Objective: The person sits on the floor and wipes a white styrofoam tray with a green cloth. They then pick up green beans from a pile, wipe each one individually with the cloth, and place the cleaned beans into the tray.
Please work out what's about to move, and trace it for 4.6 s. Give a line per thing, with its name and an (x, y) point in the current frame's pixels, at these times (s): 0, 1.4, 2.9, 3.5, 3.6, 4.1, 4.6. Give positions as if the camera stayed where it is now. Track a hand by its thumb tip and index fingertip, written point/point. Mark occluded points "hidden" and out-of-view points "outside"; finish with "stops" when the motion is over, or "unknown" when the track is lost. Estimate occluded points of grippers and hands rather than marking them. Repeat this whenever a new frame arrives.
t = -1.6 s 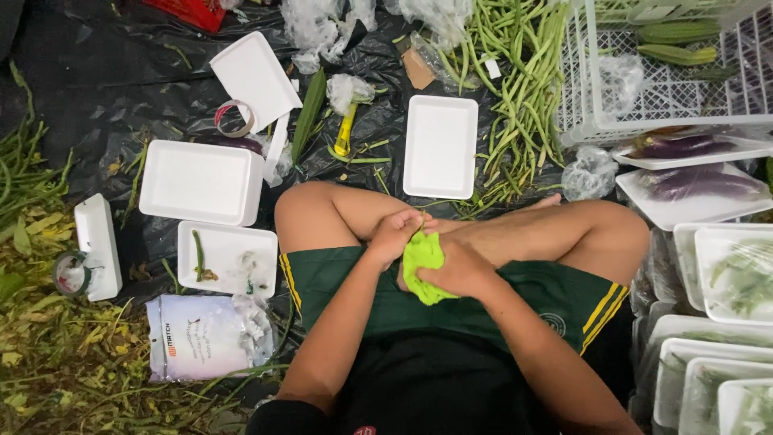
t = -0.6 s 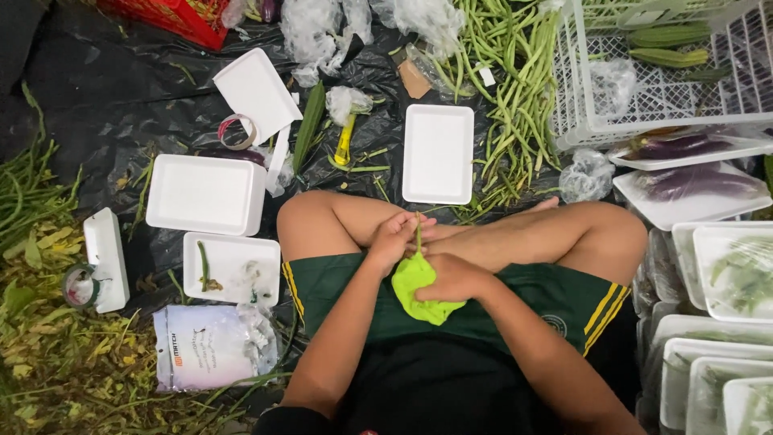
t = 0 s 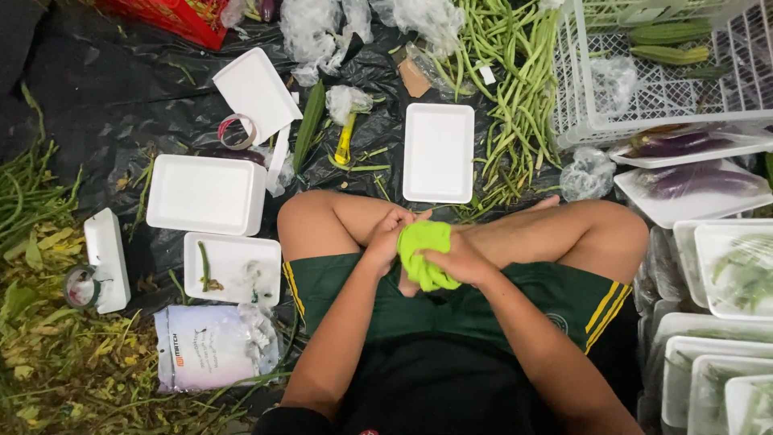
lime green cloth: (426, 254) (463, 222) (412, 281) (427, 234) (424, 234) (411, 282) (429, 230)
left hand: (411, 216)/(411, 223) (396, 207)/(409, 209) (394, 205)/(410, 206) (404, 207)/(416, 210) (404, 210)/(415, 212) (386, 204)/(406, 220) (391, 206)/(405, 204)
right hand: (421, 255)/(422, 237) (441, 240)/(447, 223) (409, 289)/(412, 268) (417, 232)/(431, 220) (417, 236)/(430, 224) (410, 287)/(410, 264) (422, 228)/(434, 223)

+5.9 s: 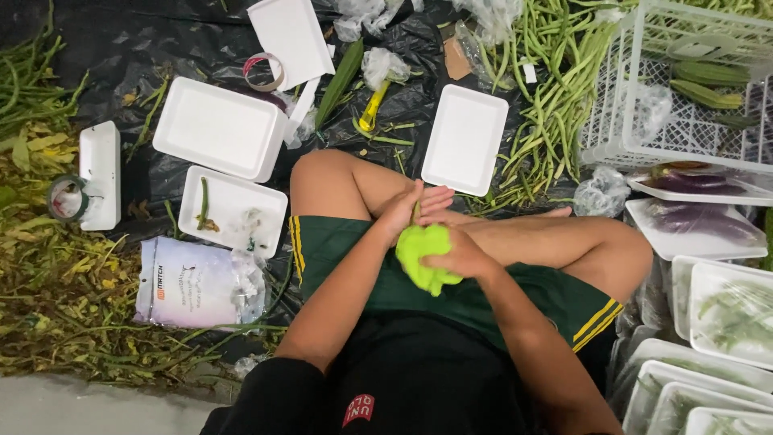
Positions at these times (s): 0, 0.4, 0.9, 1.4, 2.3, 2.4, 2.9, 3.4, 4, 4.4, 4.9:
lime green cloth: (425, 256) (458, 210) (428, 249) (423, 232) (421, 242) (418, 261) (435, 215) (432, 242) (429, 233) (474, 217) (424, 227)
left hand: (419, 176)/(446, 186) (415, 182)/(436, 190) (418, 175)/(444, 185) (417, 180)/(440, 185) (417, 175)/(442, 184) (416, 174)/(443, 185) (419, 182)/(429, 190) (424, 183)/(442, 186) (421, 180)/(439, 175) (423, 181)/(444, 185) (426, 181)/(444, 181)
right hand: (418, 259)/(422, 235) (464, 205)/(470, 196) (418, 253)/(425, 224) (418, 242)/(426, 221) (418, 251)/(423, 230) (411, 261)/(414, 244) (432, 212)/(444, 209) (427, 242)/(431, 219) (424, 233)/(432, 208) (482, 196)/(475, 216) (422, 242)/(432, 216)

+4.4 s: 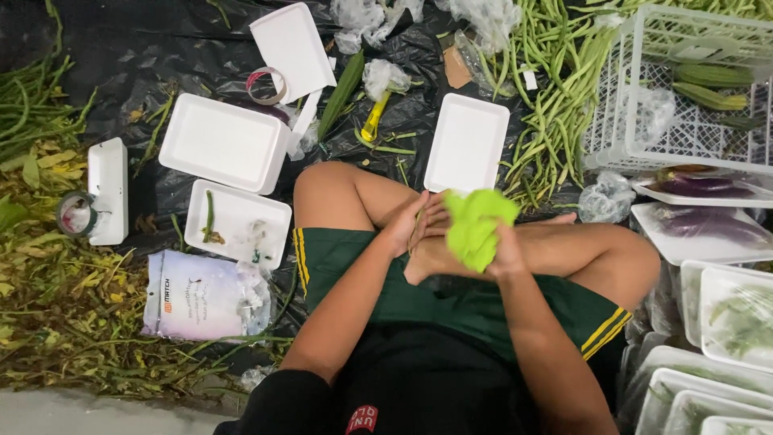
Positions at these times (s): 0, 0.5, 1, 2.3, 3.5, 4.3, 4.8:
lime green cloth: (477, 226) (427, 236) (476, 228) (430, 253) (434, 243) (470, 235) (434, 254)
right hand: (485, 206)/(478, 225) (425, 251)/(435, 225) (495, 216)/(479, 211) (426, 257)/(433, 230) (430, 238)/(436, 228) (485, 227)/(475, 224) (429, 252)/(433, 252)

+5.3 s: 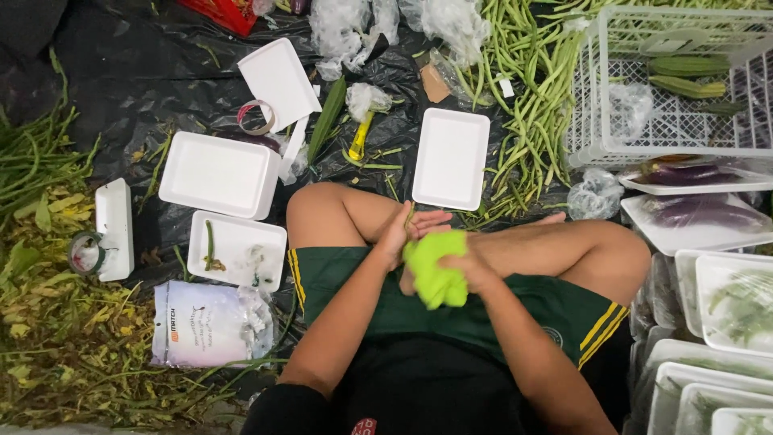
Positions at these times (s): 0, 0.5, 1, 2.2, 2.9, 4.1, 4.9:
lime green cloth: (437, 267) (428, 249) (425, 267) (450, 232) (447, 238) (442, 233) (445, 229)
left hand: (407, 200)/(442, 211) (406, 202)/(437, 204) (407, 201)/(447, 217) (424, 215)/(425, 221) (427, 215)/(427, 225) (422, 213)/(425, 220) (420, 215)/(423, 217)
right hand: (434, 261)/(435, 248) (427, 243)/(434, 244) (416, 261)/(419, 251) (460, 222)/(459, 215) (456, 224)/(456, 215) (450, 221)/(454, 212) (445, 218)/(454, 212)

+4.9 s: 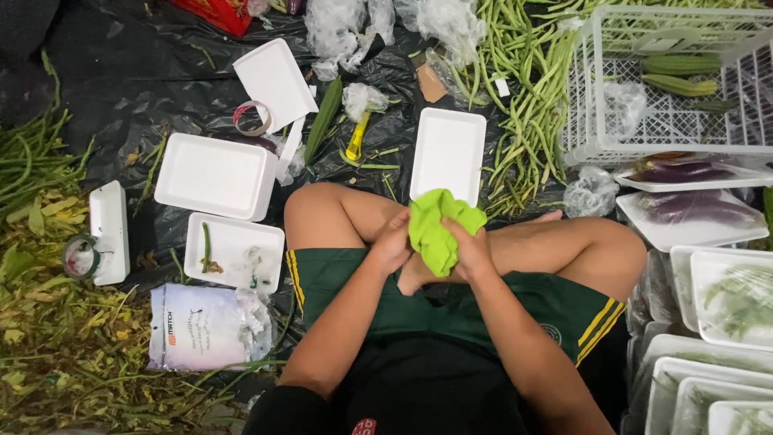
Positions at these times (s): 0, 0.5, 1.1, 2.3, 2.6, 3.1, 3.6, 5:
lime green cloth: (442, 228) (432, 228) (428, 237) (460, 232) (435, 240) (447, 257) (429, 258) (549, 263)
left hand: (417, 215)/(420, 216) (407, 204)/(411, 201) (402, 192)/(420, 197) (413, 218)/(423, 215) (416, 209)/(426, 211) (412, 213)/(435, 200) (415, 213)/(428, 197) (448, 180)/(446, 182)
right hand: (442, 217)/(451, 211) (429, 230)/(446, 214) (427, 244)/(439, 219) (469, 226)/(474, 208) (437, 251)/(437, 224) (453, 248)/(455, 239) (427, 267)/(423, 244) (552, 288)/(567, 270)

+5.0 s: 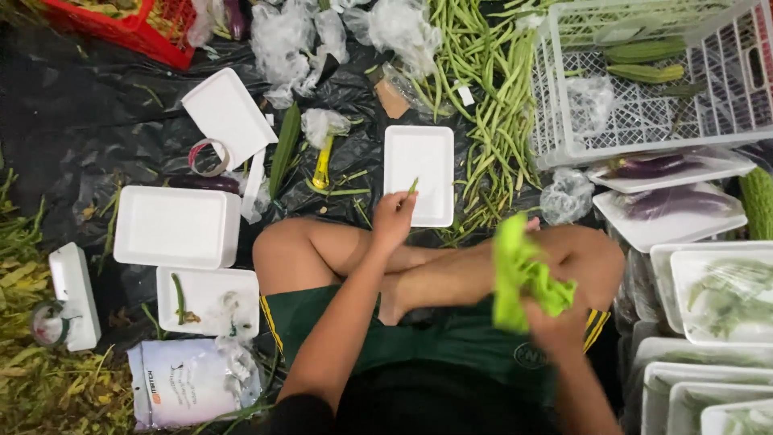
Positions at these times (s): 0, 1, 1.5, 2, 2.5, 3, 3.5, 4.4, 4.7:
lime green cloth: (523, 275) (534, 235) (540, 234) (533, 237) (513, 253) (457, 257) (423, 285) (436, 289) (443, 285)
curved pale green bean: hidden hidden hidden (424, 188) (384, 237) (394, 242) (398, 262) (406, 301) (409, 295)
left hand: (414, 197)/(413, 198) (492, 149)/(487, 160) (494, 148)/(486, 149) (422, 205)/(424, 189) (388, 261)/(391, 237) (394, 262)/(396, 239) (405, 278)/(411, 267) (417, 291)/(412, 294) (414, 288)/(412, 296)
right hand: (527, 302)/(541, 282) (518, 249)/(545, 231) (528, 245)/(548, 228) (524, 248)/(545, 237) (510, 251)/(525, 236) (473, 243)/(471, 235) (410, 292)/(414, 262) (426, 295)/(428, 265) (441, 288)/(438, 250)

